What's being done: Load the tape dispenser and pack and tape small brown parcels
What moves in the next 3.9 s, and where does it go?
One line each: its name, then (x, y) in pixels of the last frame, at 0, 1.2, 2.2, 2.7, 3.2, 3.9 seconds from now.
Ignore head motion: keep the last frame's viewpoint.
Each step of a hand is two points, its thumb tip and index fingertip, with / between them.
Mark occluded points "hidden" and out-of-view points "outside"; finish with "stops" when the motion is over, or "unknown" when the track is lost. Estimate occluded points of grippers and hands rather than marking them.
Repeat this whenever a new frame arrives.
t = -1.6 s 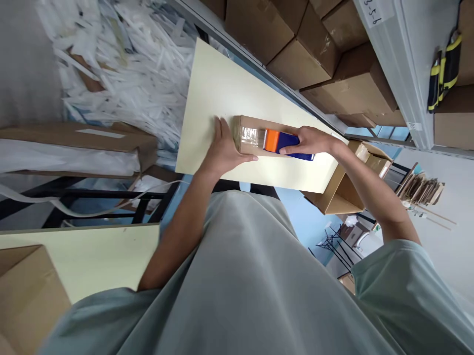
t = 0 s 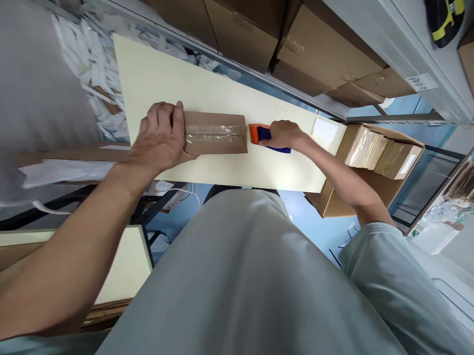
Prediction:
small brown cardboard parcel: (212, 134) (167, 167) (204, 133) (230, 133) (236, 136) (236, 136)
orange and blue tape dispenser with tape roll: (268, 137) (356, 86) hidden hidden hidden hidden
left hand: (215, 157)/(191, 106) (311, 181)/(350, 180) (187, 133)/(175, 127) (209, 140)/(207, 135) (229, 164)/(209, 131) (214, 53)/(195, 14)
right hand: (260, 145)/(273, 139) (331, 124)/(342, 113) (234, 124)/(256, 110) unknown

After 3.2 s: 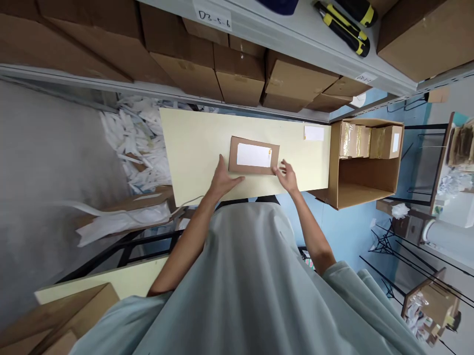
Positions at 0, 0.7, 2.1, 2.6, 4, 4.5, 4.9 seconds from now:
orange and blue tape dispenser with tape roll: (280, 6) (280, 6) (258, 160) (290, 189) (297, 186) (301, 185) (297, 172)
left hand: (244, 176)/(224, 155) (231, 95)/(217, 79) (238, 192)/(241, 180) (288, 198)/(283, 184) (264, 186)/(264, 187) (254, 186)/(252, 187) (252, 175)/(251, 175)
right hand: (272, 166)/(278, 158) (278, 66)/(274, 44) (251, 188)/(251, 176) (295, 210)/(289, 192) (300, 196)/(306, 189) (302, 193)/(311, 186) (295, 181)/(301, 173)

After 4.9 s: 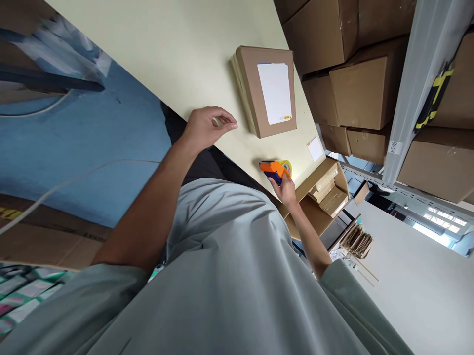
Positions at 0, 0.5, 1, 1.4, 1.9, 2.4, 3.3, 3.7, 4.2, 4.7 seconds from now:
small brown cardboard parcel: (266, 91) (266, 91) (266, 92) (265, 97) (260, 101) (257, 99) (257, 113) (250, 109) (245, 107) (281, 110)
orange and blue tape dispenser with tape roll: (276, 171) (272, 169) (271, 172) (265, 170) (280, 156) (274, 158) (285, 153) (285, 151) (287, 154) (385, 136)
left hand: (237, 124)/(234, 124) (247, 115)/(238, 103) (276, 123)/(252, 106) (263, 124)/(251, 104) (256, 115)/(252, 72) (294, 114)/(280, 89) (272, 160)/(277, 131) (281, 155)/(277, 127) (276, 146)/(277, 125) (349, 151)/(362, 142)
right hand: (266, 177)/(276, 175) (263, 175)/(271, 173) (260, 177)/(269, 178) (256, 177)/(263, 177) (272, 161)/(277, 158) (270, 163)/(270, 160) (287, 156)/(281, 154) (282, 156)/(280, 151) (284, 152)/(284, 154) (383, 150)/(370, 135)

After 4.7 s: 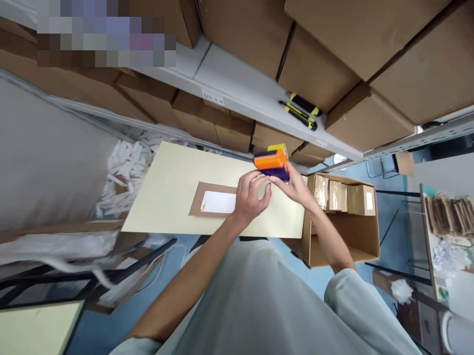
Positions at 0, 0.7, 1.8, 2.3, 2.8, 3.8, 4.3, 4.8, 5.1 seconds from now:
small brown cardboard parcel: (216, 201) (216, 201) (216, 201) (219, 203) (219, 204) (266, 190) (247, 189) stops
orange and blue tape dispenser with tape roll: (272, 163) (264, 172) hidden hidden hidden hidden hidden hidden hidden
left hand: (266, 185)/(265, 177) (262, 194)/(249, 180) (201, 200)/(182, 191) (200, 207)/(186, 205) (204, 212)/(187, 204) (250, 187)/(249, 189) (224, 199)/(223, 188) (276, 186)/(282, 180) (277, 187)/(281, 180)
right hand: (269, 177)/(271, 165) (259, 182)/(265, 169) (260, 131)/(266, 120) (239, 220)/(241, 213) (233, 210)/(239, 201) (284, 192)/(283, 185) (272, 206)/(270, 198) (280, 186)/(275, 184) (280, 187)/(275, 183)

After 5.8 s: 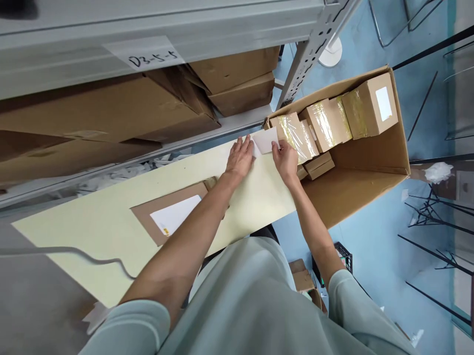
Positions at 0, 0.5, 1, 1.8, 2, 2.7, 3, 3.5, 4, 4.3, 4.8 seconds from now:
white adhesive label with yellow mark: (265, 141) (285, 140) (220, 196) (140, 339) outside outside outside outside outside outside outside
left hand: (253, 158)/(254, 141) (254, 158)/(255, 142) (215, 219)/(231, 206) outside/(157, 307) outside/(166, 346) outside outside outside outside outside outside
right hand: (272, 139)/(273, 148) (297, 145)/(289, 154) (235, 223)/(230, 213) outside/(193, 294) outside/(175, 328) outside outside/(141, 352) outside outside outside outside

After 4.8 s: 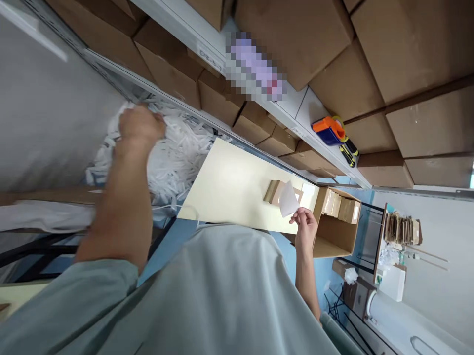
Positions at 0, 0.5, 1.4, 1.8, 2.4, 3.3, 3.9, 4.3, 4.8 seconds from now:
white adhesive label with yellow mark: (289, 199) (296, 199) (310, 206) (302, 215) (291, 198) stops
left hand: (167, 111)/(155, 109) (297, 202)/(283, 203) (284, 205)/(276, 194) (286, 205)/(283, 204) (276, 195)/(275, 196) (273, 196)/(273, 196) (289, 200)/(283, 189) (289, 202)/(283, 190) (285, 203)/(281, 192)
right hand: (300, 208)/(297, 211) (287, 217)/(282, 218) (310, 215)/(310, 217) (311, 220)/(310, 222) (298, 198)/(296, 201) (293, 198)/(291, 202) (285, 202)/(283, 193) (289, 200)/(290, 191) (288, 202)/(290, 193)

